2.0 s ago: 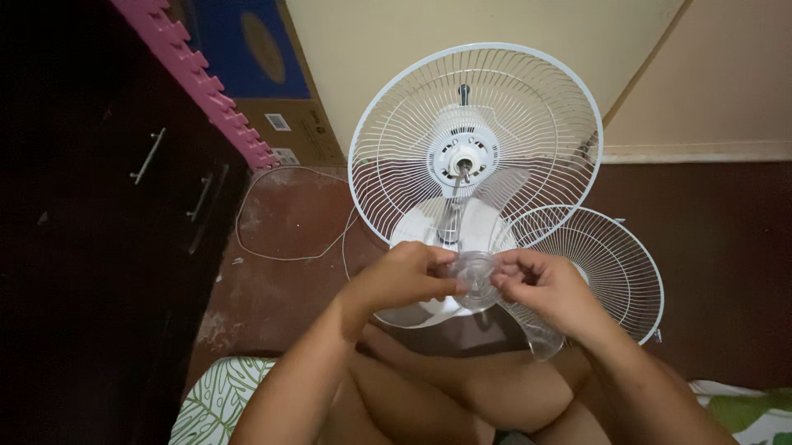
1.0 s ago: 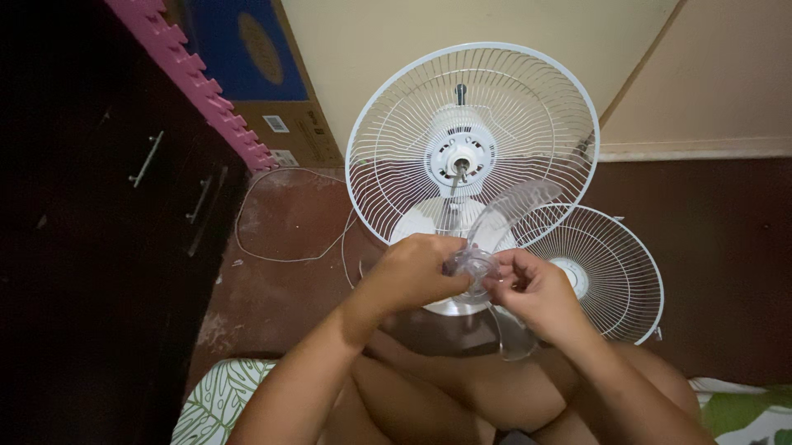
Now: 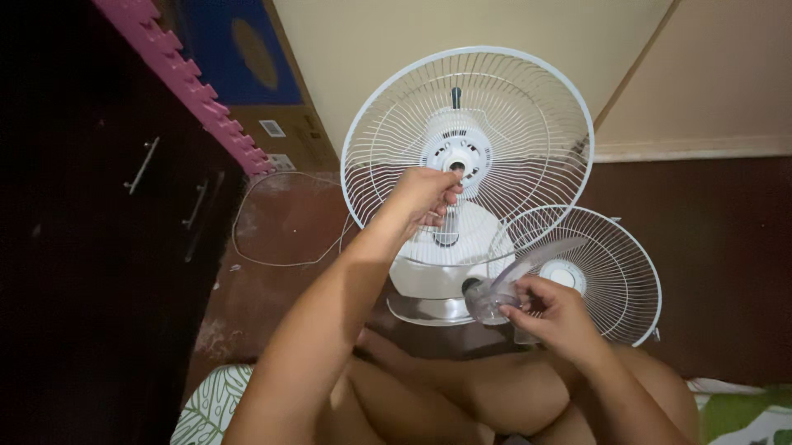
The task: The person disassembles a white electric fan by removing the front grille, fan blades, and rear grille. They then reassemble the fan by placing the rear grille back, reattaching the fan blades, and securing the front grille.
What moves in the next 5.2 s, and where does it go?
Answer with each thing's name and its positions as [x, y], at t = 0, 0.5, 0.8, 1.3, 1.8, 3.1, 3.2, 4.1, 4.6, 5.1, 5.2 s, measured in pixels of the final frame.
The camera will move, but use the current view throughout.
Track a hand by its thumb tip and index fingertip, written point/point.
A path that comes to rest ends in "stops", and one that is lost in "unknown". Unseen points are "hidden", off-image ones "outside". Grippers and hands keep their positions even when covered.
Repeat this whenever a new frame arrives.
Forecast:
clear plastic fan blade: [490, 300] [489, 299] [488, 298] [487, 208] [462, 186] [459, 180] stops
left hand: [459, 175]/[458, 192] [461, 176]/[460, 191] [464, 171]/[462, 191] [311, 160]/[318, 162] [341, 186]/[347, 169] [343, 188]/[354, 172] [342, 186]/[354, 170] [378, 188]/[374, 186] stops
right hand: [504, 310]/[506, 294] [502, 310]/[505, 289] [502, 308]/[505, 288] [499, 218]/[500, 202] [478, 197]/[482, 174] [469, 184]/[483, 165] [470, 184]/[482, 166] [470, 182]/[480, 163] [498, 209]/[508, 214] [466, 289]/[466, 279] [468, 284]/[472, 275]

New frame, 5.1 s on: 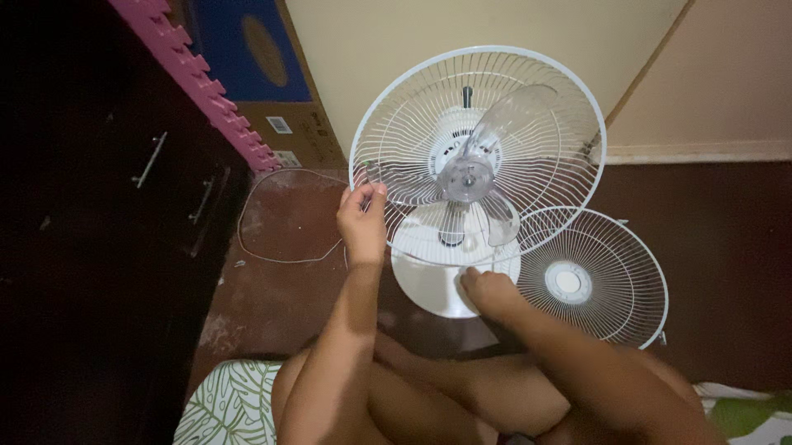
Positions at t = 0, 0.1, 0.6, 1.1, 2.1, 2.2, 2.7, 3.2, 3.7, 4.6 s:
black round blade cap: [470, 284] [471, 282] [466, 286] [431, 278] [469, 182] stops
right hand: [470, 290]/[471, 281] [473, 285]/[476, 276] [467, 289]/[470, 286] [436, 295]/[441, 280] [463, 200]/[490, 192] [464, 197]/[489, 188] [470, 204]/[475, 176] [477, 200]/[472, 179] [479, 208]/[462, 184] [473, 206]/[473, 171]

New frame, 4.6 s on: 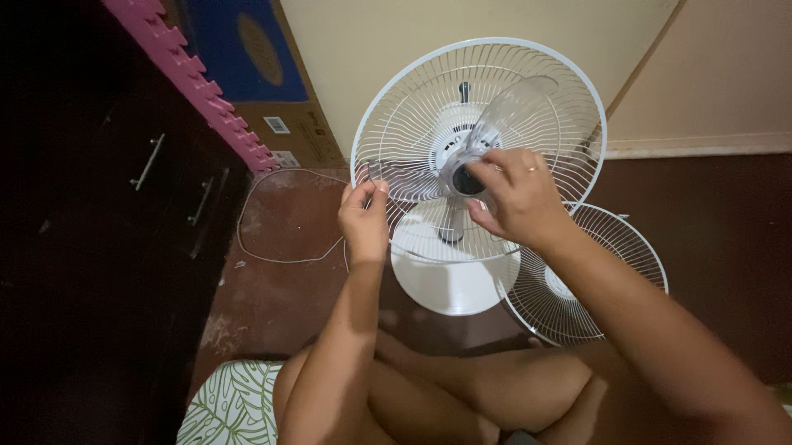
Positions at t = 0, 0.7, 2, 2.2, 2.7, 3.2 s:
right hand: [473, 203]/[472, 168] [475, 202]/[478, 165] [482, 205]/[463, 185] [468, 203]/[486, 168] [480, 202]/[464, 181] [464, 203]/[485, 173]

